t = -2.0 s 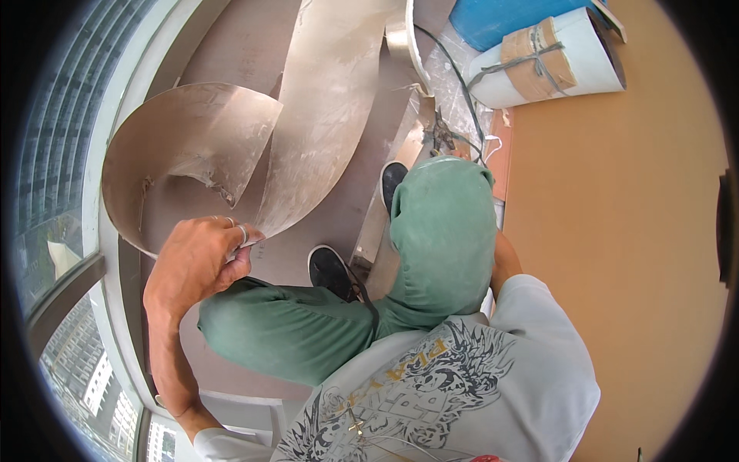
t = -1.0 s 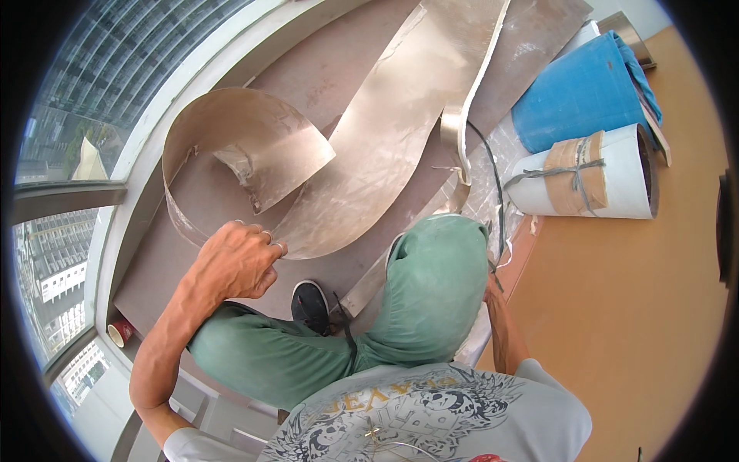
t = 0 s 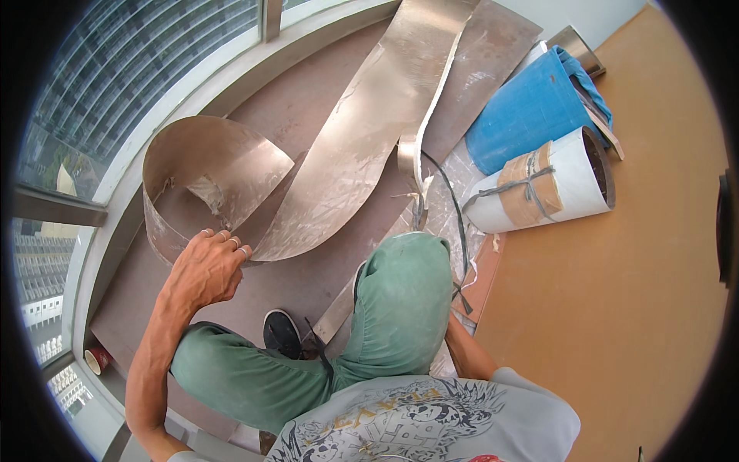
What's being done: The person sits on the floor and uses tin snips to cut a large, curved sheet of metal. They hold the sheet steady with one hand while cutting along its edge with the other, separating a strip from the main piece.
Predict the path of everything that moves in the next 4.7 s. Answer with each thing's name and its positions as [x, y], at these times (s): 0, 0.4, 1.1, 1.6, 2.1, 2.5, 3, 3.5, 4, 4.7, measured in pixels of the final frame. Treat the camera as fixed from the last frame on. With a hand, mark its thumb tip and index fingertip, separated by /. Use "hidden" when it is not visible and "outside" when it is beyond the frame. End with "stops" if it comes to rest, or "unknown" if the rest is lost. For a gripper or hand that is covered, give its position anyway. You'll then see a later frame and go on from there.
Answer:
large curled metal sheet: [309, 202] [303, 208] [287, 210] [274, 220] [310, 165] stops
tin snips with yellow and grey handles: [418, 219] [388, 224] [402, 208] [338, 173] [303, 200] [300, 207] [299, 210] [293, 210] [295, 212] [318, 216]
small white scrap strip: [425, 187] [397, 179] [402, 147] [265, 191] [248, 212] [240, 212] [241, 211] [237, 207] [238, 207] [165, 215]
left hand: [230, 270]/[238, 259] [238, 268]/[239, 262] [240, 277]/[238, 266] [251, 249]/[233, 218] [231, 227]/[230, 223] [226, 220]/[222, 219] [223, 218]/[221, 219] [221, 214]/[218, 217] [219, 209]/[217, 216] [155, 216]/[166, 211]
right hand: [408, 268]/[410, 255] [385, 254]/[386, 241] [387, 237]/[393, 217] [368, 195]/[354, 157] [343, 213]/[324, 176] [337, 219]/[318, 184] [333, 225]/[317, 189] [329, 233]/[311, 193] [331, 233]/[314, 193] [352, 232]/[331, 200]

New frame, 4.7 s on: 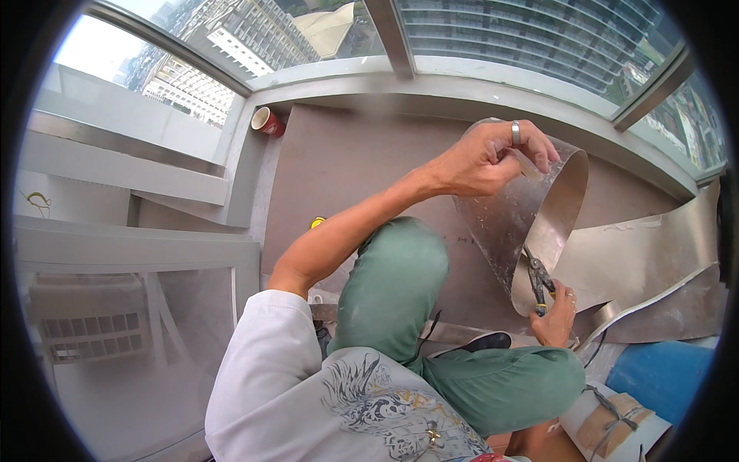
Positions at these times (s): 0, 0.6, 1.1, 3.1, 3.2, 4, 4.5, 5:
large curled metal sheet: [583, 254] [583, 254] [583, 254] [550, 283] [548, 282] [547, 286] stops
tin snips with yellow and grey handles: [538, 277] [544, 288] [538, 276] [579, 335] [585, 335] [600, 328] [598, 335] [602, 329]
left hand: [517, 157]/[534, 169] [326, 303]/[316, 298] [353, 203]/[363, 190] [494, 314]/[494, 316] [499, 321]/[500, 320] [491, 325]/[505, 329] stops
right hand: [538, 313]/[556, 281] [538, 317]/[557, 284] [535, 311]/[555, 282] [580, 323]/[575, 314] [585, 321]/[580, 313] [589, 316]/[588, 315] [586, 324]/[587, 324] [592, 319]/[592, 322]

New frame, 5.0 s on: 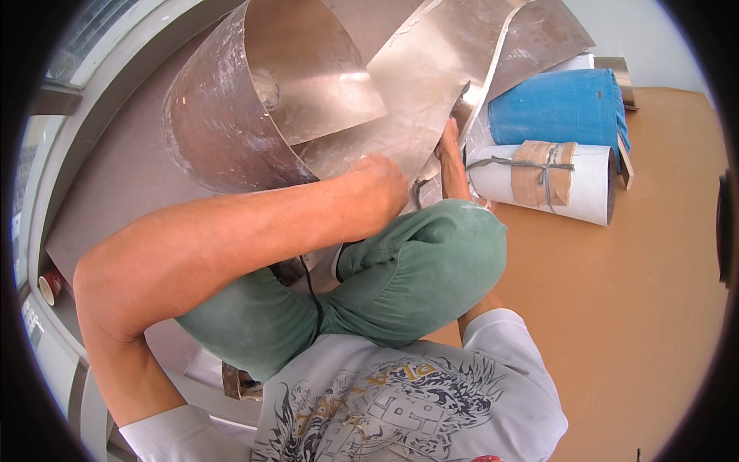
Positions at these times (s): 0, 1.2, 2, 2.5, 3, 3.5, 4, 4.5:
large curled metal sheet: [369, 139] [371, 145] [376, 140] [379, 134] [382, 124] [378, 125] [376, 126] [372, 125]
right hand: [437, 112]/[439, 113] [435, 117]/[433, 117] [448, 111]/[445, 114] [451, 112]/[450, 113] [451, 109]/[450, 111] [454, 103]/[458, 106] [455, 99]/[457, 100] [455, 95]/[456, 99]

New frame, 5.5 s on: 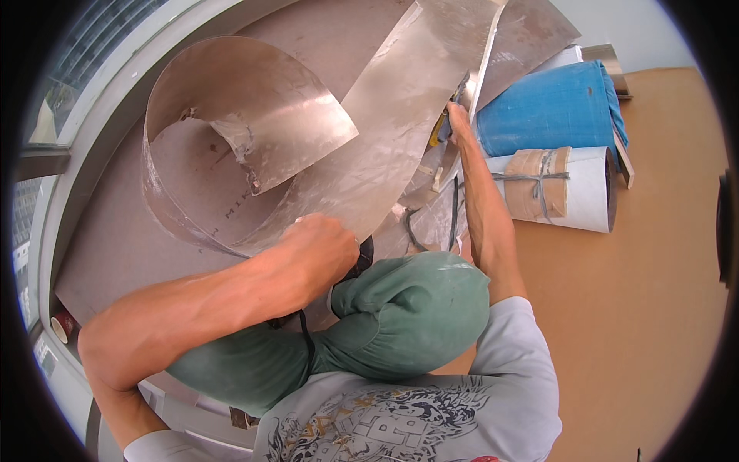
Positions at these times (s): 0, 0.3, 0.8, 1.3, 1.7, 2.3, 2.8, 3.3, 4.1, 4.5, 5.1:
large curled metal sheet: [341, 167] [344, 166] [343, 166] [339, 168] [340, 168] [339, 168] [332, 169] [339, 172] [336, 177] [333, 169] [339, 190]
tin snips with yellow and grey handles: [448, 111] [452, 109] [456, 108] [458, 101] [460, 98] [464, 95] [458, 87] [471, 91] [469, 88] [458, 114] [417, 180]
left hand: [320, 262]/[326, 251] [323, 261]/[327, 250] [320, 260]/[330, 243] [313, 267]/[327, 246] [317, 264]/[334, 241] [309, 265]/[329, 240] [303, 271]/[323, 245] [299, 272]/[324, 243] [291, 283]/[316, 253] [314, 273]/[328, 253] [325, 265]/[323, 262]
right hand: [443, 101]/[440, 106] [447, 102]/[449, 105] [450, 101]/[449, 104] [453, 94]/[450, 100] [454, 90]/[454, 94] [459, 88]/[457, 94] [452, 83]/[452, 91] [463, 84]/[463, 89] [462, 82]/[461, 87] [451, 110]/[449, 116] [402, 162]/[422, 159]

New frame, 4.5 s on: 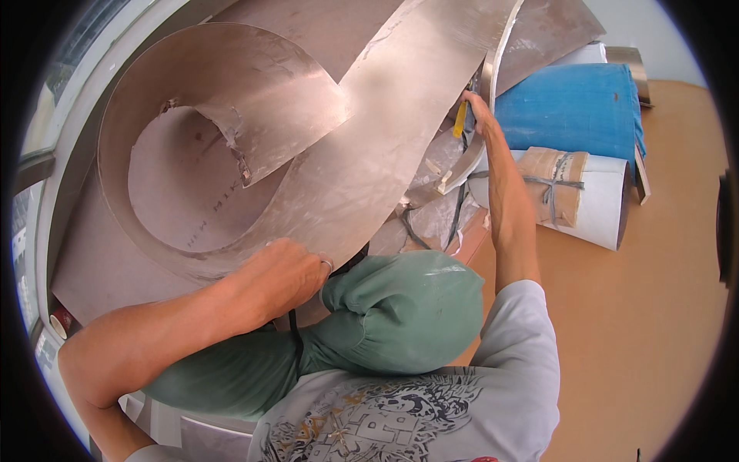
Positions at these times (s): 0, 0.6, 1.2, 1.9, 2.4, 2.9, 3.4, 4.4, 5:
large curled metal sheet: [323, 167] [330, 189] [323, 181] [323, 148] [324, 151] [320, 159] [319, 155] [321, 147] [317, 147]
tin snips with yellow and grey handles: [468, 106] [419, 172] [405, 217] stops
left hand: [302, 279]/[317, 258] [314, 268]/[313, 264] [316, 261]/[314, 253] [316, 250]/[308, 234] [309, 243]/[302, 229] [311, 247]/[301, 230] [309, 242]/[301, 225] stops
right hand: [460, 97]/[457, 103] [405, 149]/[426, 146] [480, 116]/[492, 102] [366, 154]/[374, 130] [377, 153]/[386, 137] [368, 156]/[376, 132] [369, 151]/[380, 141] [365, 151]/[376, 138] [360, 149]/[369, 134]

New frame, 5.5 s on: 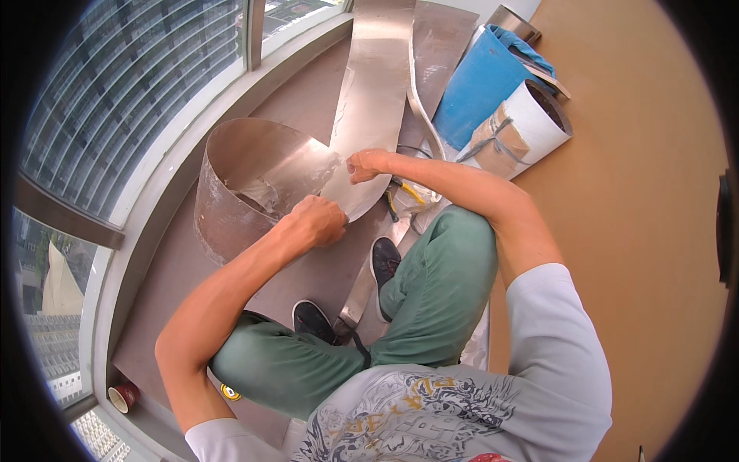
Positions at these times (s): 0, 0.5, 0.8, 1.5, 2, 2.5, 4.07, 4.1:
large curled metal sheet: [329, 173] [332, 176] [331, 168] [354, 162] [341, 173] [335, 178] [316, 185] [318, 186]
tin snips with yellow and grey handles: [400, 194] [400, 194] [400, 194] [398, 188] [395, 182] [391, 192] [396, 129] [398, 134]
left hand: [339, 232]/[330, 228] [332, 230]/[324, 226] [321, 215]/[315, 211] [297, 185]/[293, 184] [280, 220]/[279, 217] [259, 228]/[257, 222] [352, 184]/[349, 165] [354, 187]/[352, 168]
right hand: [353, 183]/[355, 174] [347, 161]/[348, 150] [375, 117]/[380, 110] [388, 211]/[409, 185] [388, 210]/[402, 180] [382, 208]/[379, 195] [382, 158]/[389, 143] [384, 161]/[391, 147]

